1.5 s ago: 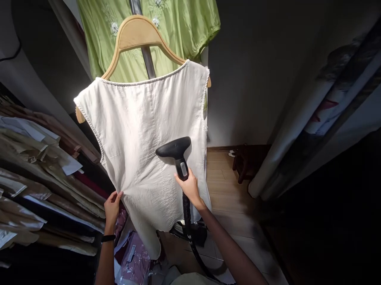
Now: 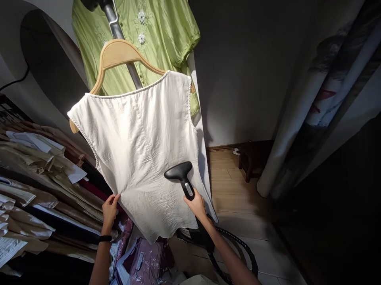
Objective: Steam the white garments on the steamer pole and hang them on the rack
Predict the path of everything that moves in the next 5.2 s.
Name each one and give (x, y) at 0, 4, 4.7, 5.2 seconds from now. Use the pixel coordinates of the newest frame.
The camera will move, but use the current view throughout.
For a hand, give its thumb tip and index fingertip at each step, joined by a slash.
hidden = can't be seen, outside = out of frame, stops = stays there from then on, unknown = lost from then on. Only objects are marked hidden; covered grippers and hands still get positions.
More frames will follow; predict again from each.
black handheld steamer head: (181, 174) (153, 206) (152, 187) (149, 226)
white sleeveless top: (146, 150) (196, 136) (193, 131) (181, 131)
left hand: (121, 194)/(118, 199) (144, 253)/(146, 262) (142, 271)/(139, 278) unknown
right hand: (186, 195)/(190, 195) (154, 225)/(155, 223) (152, 209)/(156, 206) (154, 250)/(155, 244)

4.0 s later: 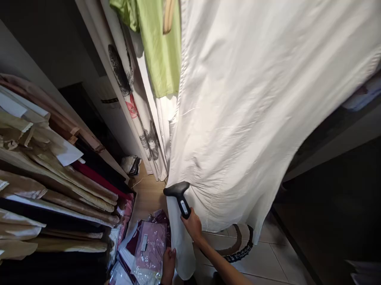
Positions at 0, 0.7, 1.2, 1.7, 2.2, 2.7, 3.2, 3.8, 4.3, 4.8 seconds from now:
black handheld steamer head: (179, 193) (182, 172) (176, 216) (199, 162) (195, 188) (197, 180) (212, 188) (229, 180) (220, 161) hidden
white sleeveless top: (238, 111) (235, 104) (219, 103) (204, 103) (208, 106) (204, 96) (193, 100) (192, 110) (192, 108) (182, 119)
left hand: (176, 247)/(175, 254) (177, 267)/(171, 274) unknown
right hand: (184, 215)/(186, 213) (186, 198)/(190, 195) (188, 243)/(187, 236) (199, 190)/(203, 189) (202, 211)/(203, 206) (202, 203)/(204, 196) (218, 211)/(219, 205) (236, 204)/(238, 200) (225, 186)/(229, 184) unknown

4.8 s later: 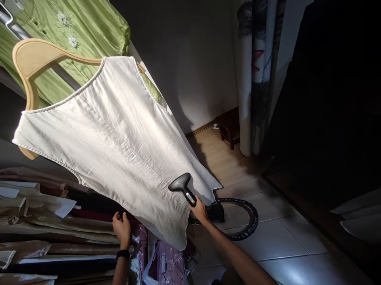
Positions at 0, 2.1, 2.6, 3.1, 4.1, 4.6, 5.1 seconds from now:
black handheld steamer head: hidden hidden (187, 178) (167, 190) (169, 233) (156, 221) (156, 221)
white sleeveless top: (125, 150) (116, 132) (117, 139) (143, 132) (168, 175) (165, 174) (167, 167)
left hand: (126, 210)/(123, 213) (150, 173)/(148, 178) (155, 204)/(150, 214) (167, 231)/(167, 235) (180, 254)/(180, 253) (181, 253)/(181, 251) (184, 256)/(184, 254)

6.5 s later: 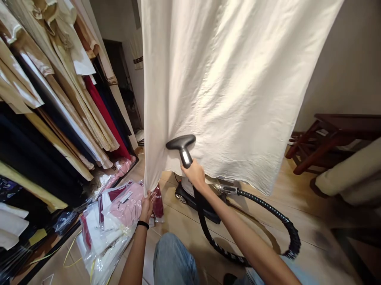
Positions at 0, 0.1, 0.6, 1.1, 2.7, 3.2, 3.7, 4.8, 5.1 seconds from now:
black handheld steamer head: (182, 146) (179, 153) (190, 103) (199, 115) (190, 167) (194, 139) (186, 172) (158, 167) (175, 174)
white sleeveless top: (223, 79) (221, 79) (217, 75) (249, 43) (242, 80) (244, 78) (234, 84) (222, 93) (233, 90)
left hand: (150, 190)/(150, 192) (149, 189)/(148, 191) (161, 186)/(159, 185) (183, 166)/(183, 166) (174, 215)/(170, 211) (161, 192)/(160, 193) (151, 194)/(149, 192) (146, 203)/(142, 200) (144, 200)/(141, 199)
right hand: (183, 164)/(190, 164) (181, 170)/(188, 169) (188, 128)/(198, 127) (198, 138)/(206, 137) (187, 191)/(194, 191) (192, 163)/(200, 163) (185, 190)/(188, 191) (163, 192)/(168, 189) (177, 195)/(183, 194)

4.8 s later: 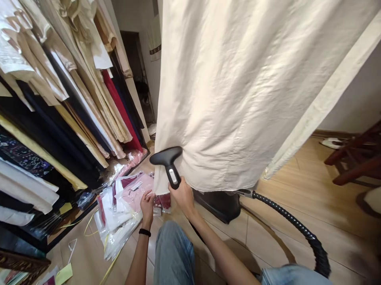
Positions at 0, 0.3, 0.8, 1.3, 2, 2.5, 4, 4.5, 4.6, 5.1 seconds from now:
black handheld steamer head: (168, 161) (185, 169) (229, 128) (208, 163) (196, 155) (200, 153) (228, 147) (255, 99) (258, 98) (246, 156)
white sleeveless top: (244, 83) (258, 80) (256, 69) (249, 71) (247, 64) (244, 66) (243, 65) (240, 62) stops
left hand: (155, 194)/(151, 191) (153, 191)/(150, 189) (154, 184)/(151, 184) (153, 182)/(150, 181) (153, 185)/(150, 184) (153, 186)/(150, 185) (155, 188)/(152, 187) (158, 189)/(156, 189) (171, 190)/(169, 188) (213, 178)/(211, 178)
right hand: (171, 185)/(176, 183) (185, 190)/(191, 190) (223, 155)/(233, 154) (202, 180)/(207, 181) (192, 174)/(195, 175) (200, 173)/(204, 171) (225, 170)/(231, 168) (246, 132)/(257, 130) (251, 132)/(261, 129) (238, 176)/(243, 177)

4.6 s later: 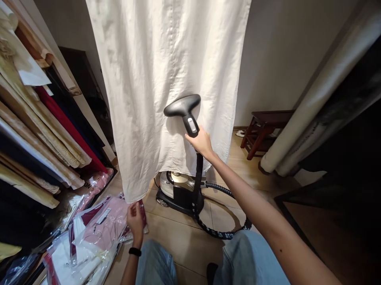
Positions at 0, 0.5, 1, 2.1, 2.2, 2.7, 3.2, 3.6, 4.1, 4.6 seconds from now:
black handheld steamer head: (185, 110) (190, 153) (197, 122) (189, 138) (180, 151) (170, 160) (183, 174) (188, 136) (177, 162) (201, 150)
white sleeveless top: (167, 83) (169, 82) (163, 90) (160, 86) (155, 85) (144, 81) (163, 89) (160, 87) (149, 78) (151, 81)
left hand: (137, 203)/(136, 203) (171, 179)/(170, 179) (180, 166)/(175, 163) (168, 167)/(168, 169) (162, 170)/(163, 171) (151, 173)/(151, 173) (153, 171)/(153, 171) (156, 175)/(155, 174) (153, 174)/(152, 173) (148, 173)/(147, 172)
right hand: (187, 135)/(192, 132) (188, 171)/(192, 171) (200, 142)/(203, 140) (192, 157)/(195, 156) (183, 170)/(186, 168) (173, 175)/(176, 173) (191, 197)/(194, 194) (188, 159)/(193, 158) (177, 181)/(179, 180) (218, 171)/(219, 163)

